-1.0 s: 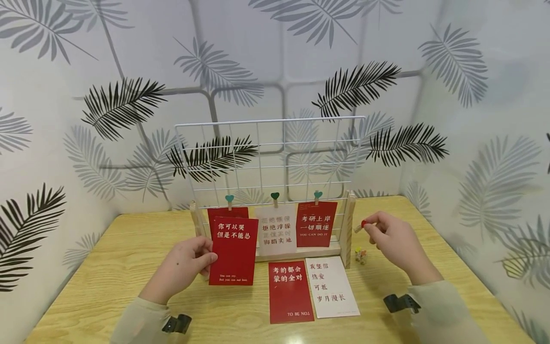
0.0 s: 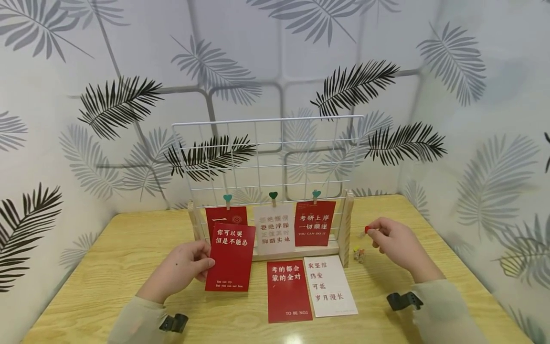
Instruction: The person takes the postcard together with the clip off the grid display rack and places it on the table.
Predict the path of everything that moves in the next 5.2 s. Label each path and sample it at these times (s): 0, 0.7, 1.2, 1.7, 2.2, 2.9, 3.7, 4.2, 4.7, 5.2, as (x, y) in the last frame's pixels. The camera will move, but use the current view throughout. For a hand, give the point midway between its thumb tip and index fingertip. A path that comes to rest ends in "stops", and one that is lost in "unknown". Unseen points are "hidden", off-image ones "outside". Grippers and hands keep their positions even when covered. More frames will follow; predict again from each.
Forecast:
red postcard reading 你可以哭但是不能怂: (230, 257) (230, 266) (231, 272) (232, 279) (233, 283) (234, 287) (235, 291) (238, 295) stops
red heart clip: (365, 231) (368, 239) (369, 243) (370, 245) (371, 247) (372, 249) (369, 251) stops
left hand: (219, 254) (222, 261) (221, 264) (222, 270) (222, 275) (224, 280) (224, 283) (226, 281) (229, 270) (232, 265)
right hand: (361, 226) (363, 234) (364, 238) (365, 241) (366, 242) (367, 245) (363, 247) (362, 245) (362, 239) (362, 233)

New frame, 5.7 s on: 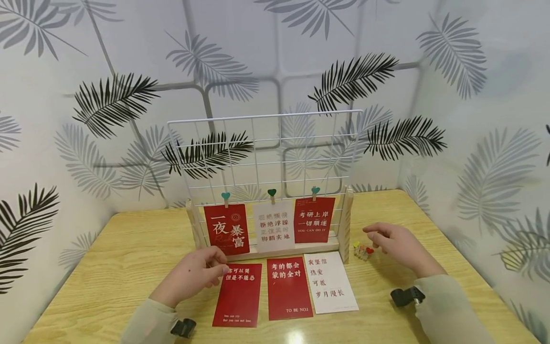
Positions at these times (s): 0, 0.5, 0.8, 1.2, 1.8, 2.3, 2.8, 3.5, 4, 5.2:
left hand: (234, 259) (236, 255) (237, 253) (244, 250) (260, 241) (264, 237) (271, 232) (280, 232) (284, 233) (296, 227)
right hand: (360, 227) (359, 222) (358, 219) (355, 218) (346, 214) (339, 210) (329, 202) (319, 189) (315, 186) (309, 185)

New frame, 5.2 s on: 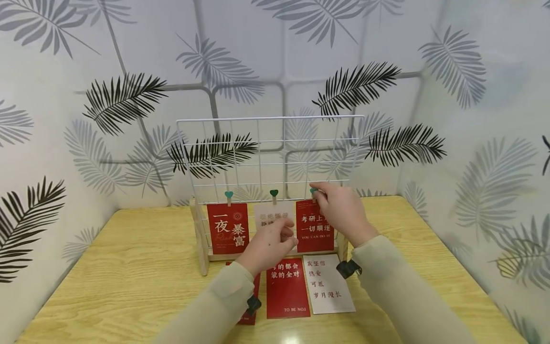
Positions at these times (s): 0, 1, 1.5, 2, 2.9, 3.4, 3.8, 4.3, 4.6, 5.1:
red postcard reading 考研上岸 YOU CAN DO IT: (315, 226) (316, 227) (317, 228) (316, 229) (313, 230) (312, 231) (310, 231) (304, 232) (301, 232) (300, 234)
teal heart clip: (314, 193) (314, 193) (313, 192) (313, 194) (313, 192) (315, 191) (317, 188) (321, 190) (323, 190) (327, 192)
left hand: (297, 227) (301, 226) (301, 227) (300, 227) (297, 229) (296, 229) (294, 230) (288, 230) (285, 231) (284, 232)
right hand: (310, 187) (310, 187) (310, 187) (310, 190) (311, 188) (312, 186) (314, 185) (317, 185) (318, 186) (323, 187)

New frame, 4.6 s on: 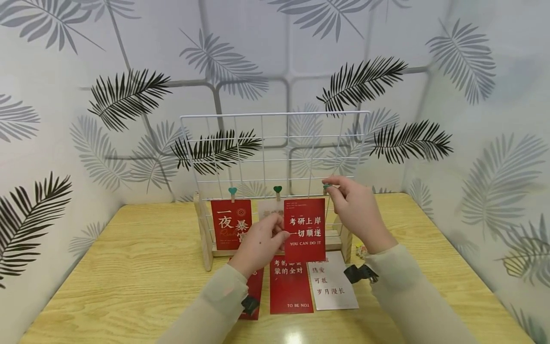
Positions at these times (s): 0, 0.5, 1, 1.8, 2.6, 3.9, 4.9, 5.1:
red postcard reading 考研上岸 YOU CAN DO IT: (305, 229) (303, 231) (301, 236) (294, 240) (280, 243) (248, 248) (208, 258) (200, 264)
teal heart clip: (327, 187) (331, 189) (336, 195) (349, 206) (365, 212) (376, 227) (381, 233) (382, 234)
left hand: (289, 228) (287, 229) (284, 232) (278, 236) (266, 240) (235, 246) (200, 253) (193, 257)
right hand: (322, 183) (327, 185) (332, 190) (344, 201) (358, 207) (368, 221) (372, 225) (372, 225)

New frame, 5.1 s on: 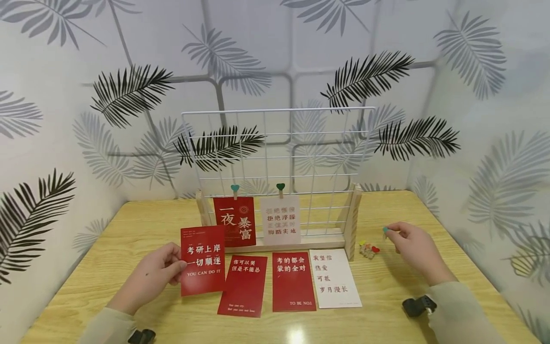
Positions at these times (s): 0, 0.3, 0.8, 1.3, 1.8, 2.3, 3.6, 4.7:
red postcard reading 考研上岸 YOU CAN DO IT: (203, 261) (192, 266) (176, 268) (174, 277) (177, 279) (179, 283) (181, 288) (181, 288)
teal heart clip: (386, 232) (385, 233) (387, 234) (386, 239) (382, 250) (383, 251) (382, 253) hidden
left hand: (195, 254) (188, 258) (172, 263) (171, 269) (175, 270) (175, 273) (193, 259) (219, 247)
right hand: (376, 223) (375, 224) (377, 226) (378, 231) (374, 241) (374, 242) (366, 228) (345, 227)

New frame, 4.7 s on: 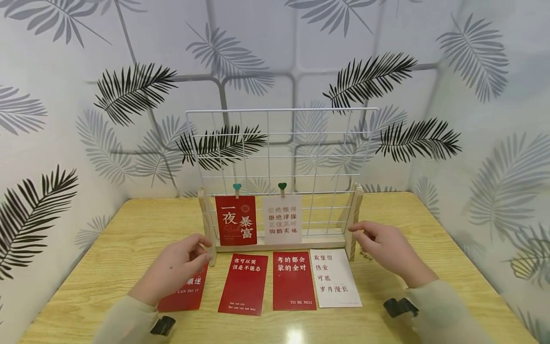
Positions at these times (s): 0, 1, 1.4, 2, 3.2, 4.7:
left hand: (220, 245) (241, 241) (252, 238) (262, 231) (268, 219) (269, 219)
right hand: (345, 227) (331, 224) (323, 222) (310, 216) (284, 191) (281, 184)

